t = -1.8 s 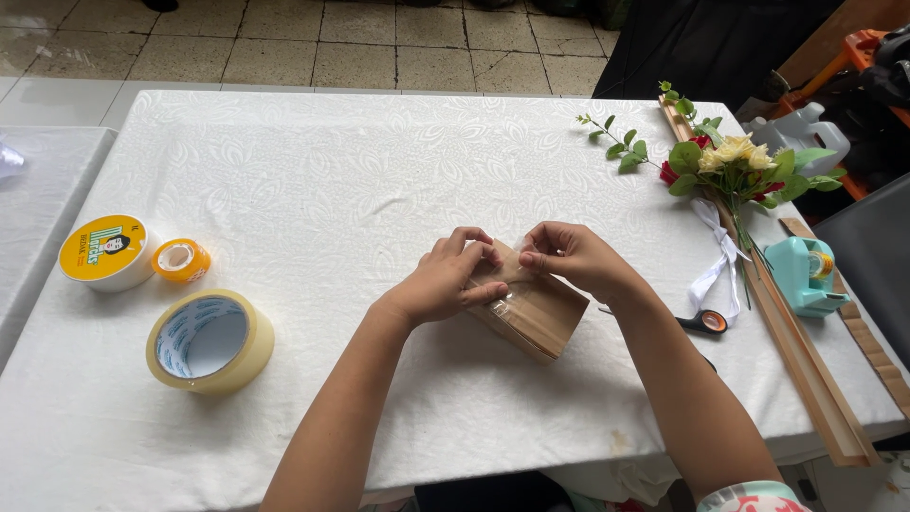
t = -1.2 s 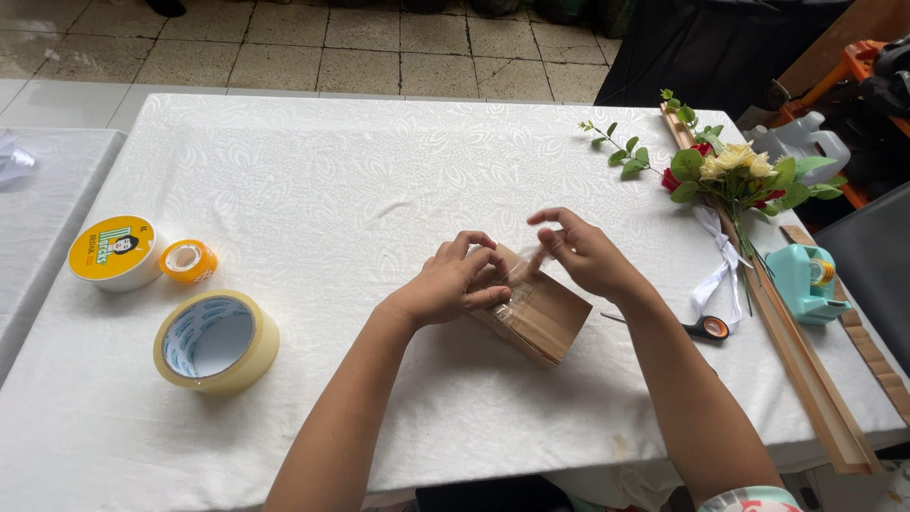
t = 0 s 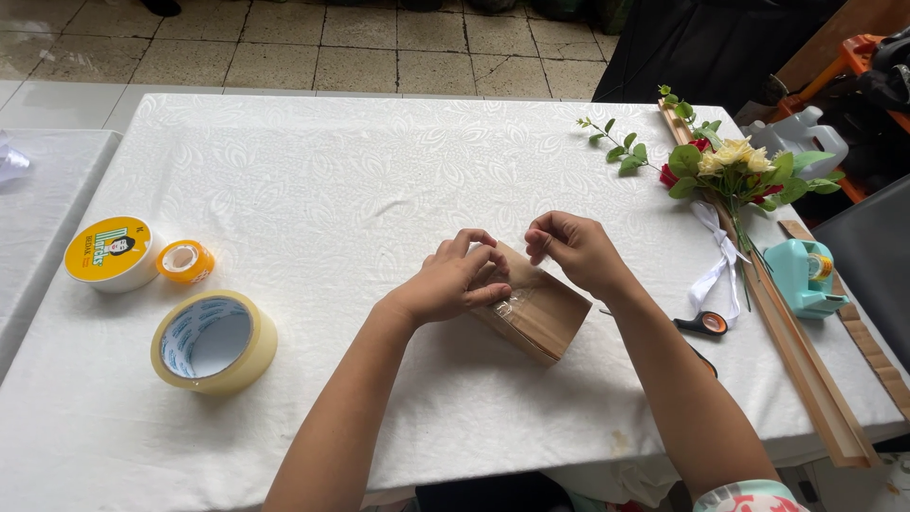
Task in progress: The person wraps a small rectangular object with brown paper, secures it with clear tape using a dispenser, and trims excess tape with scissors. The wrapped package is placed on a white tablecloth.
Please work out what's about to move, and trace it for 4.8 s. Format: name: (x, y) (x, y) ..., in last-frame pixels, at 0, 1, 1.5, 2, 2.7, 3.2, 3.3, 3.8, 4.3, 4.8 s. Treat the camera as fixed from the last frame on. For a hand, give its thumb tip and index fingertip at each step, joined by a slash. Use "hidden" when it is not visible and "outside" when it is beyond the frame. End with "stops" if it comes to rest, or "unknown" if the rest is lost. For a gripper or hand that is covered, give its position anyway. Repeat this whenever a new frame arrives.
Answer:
strip of clear tape: (522, 273) (526, 258) (524, 264) (524, 256) (519, 256) (514, 257) stops
left hand: (513, 290)/(501, 276) (513, 293)/(500, 279) (513, 292)/(500, 278) (513, 291)/(500, 276) (509, 282)/(506, 253) (505, 274)/(503, 255) (505, 275)/(503, 256) (503, 273)/(503, 254) (508, 277)/(502, 251) (498, 274)/(497, 230)
right hand: (528, 232)/(528, 243) (556, 214)/(543, 210) (531, 257)/(534, 219) (570, 230)/(546, 235) (534, 209)/(534, 190) (554, 222)/(545, 240) (540, 230)/(532, 229) (534, 207)/(526, 186) (524, 201)/(522, 206) (516, 209)/(520, 212)

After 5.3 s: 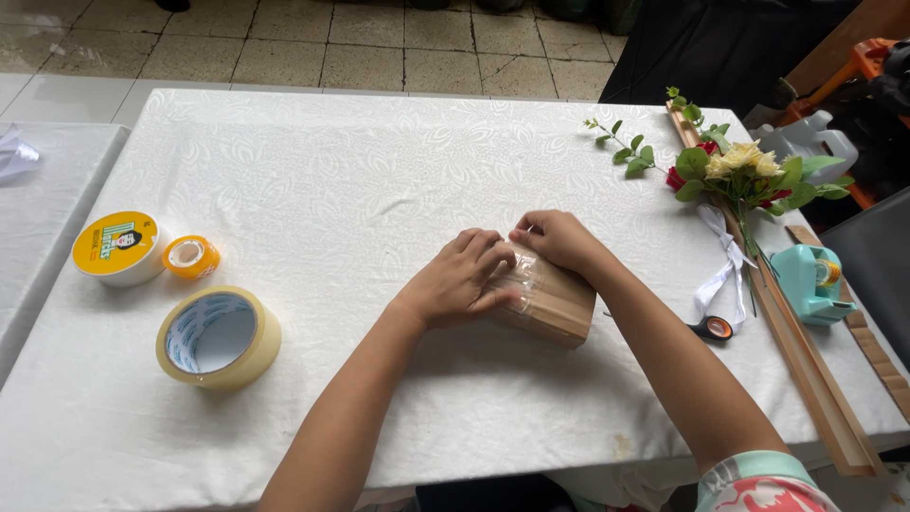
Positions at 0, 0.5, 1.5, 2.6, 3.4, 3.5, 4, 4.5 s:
foam block wrapped in brown cardboard: (532, 292) (542, 309) (546, 223) (542, 266) (534, 255) (533, 259) (528, 248) (526, 259)
left hand: (516, 293)/(508, 263) (496, 334)/(516, 280) (479, 239)/(435, 173) (533, 241)/(510, 226) (540, 302)/(510, 247) (536, 299)/(506, 251) (531, 297)/(498, 228) (533, 298)/(498, 241)
right hand: (513, 236)/(516, 239) (523, 242)/(527, 256) (559, 234)/(562, 205) (616, 227)/(571, 181) (533, 290)/(516, 273) (529, 292)/(513, 279) (532, 311)/(522, 275) (550, 312)/(553, 231)

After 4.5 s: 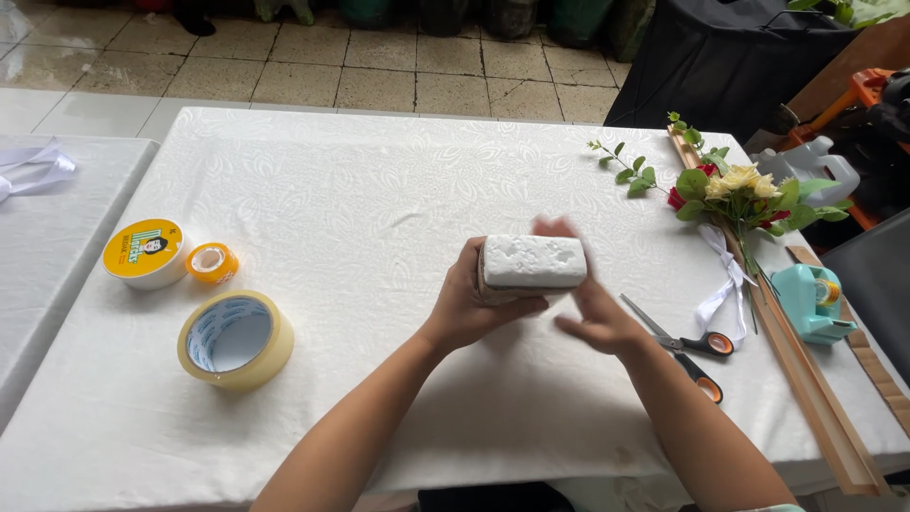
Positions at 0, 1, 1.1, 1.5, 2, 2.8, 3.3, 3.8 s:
foam block wrapped in brown cardboard: (530, 272) (522, 268) (519, 267) (519, 268) (507, 265) (487, 251) (494, 258) (485, 273)
black and orange scissors: (675, 344) (675, 344) (665, 337) (655, 374) (905, 433) (880, 395) stops
bunch of artificial flowers: (739, 195) (739, 195) (739, 195) (739, 195) (739, 195) (739, 195) (739, 195) (762, 183)
left hand: (537, 309)/(504, 254) (523, 302)/(487, 222) (521, 302)/(482, 214) (511, 311)/(499, 240) (502, 266)/(486, 234) (482, 263)/(450, 214) (507, 275)/(473, 227) (478, 247)/(435, 224)
right hand: (553, 323)/(556, 245) (615, 284)/(627, 231) (660, 351)/(664, 310) (667, 397)/(662, 362) (896, 398)/(909, 427) (739, 336)/(736, 316) (764, 264)/(776, 282) (753, 242)/(766, 239)

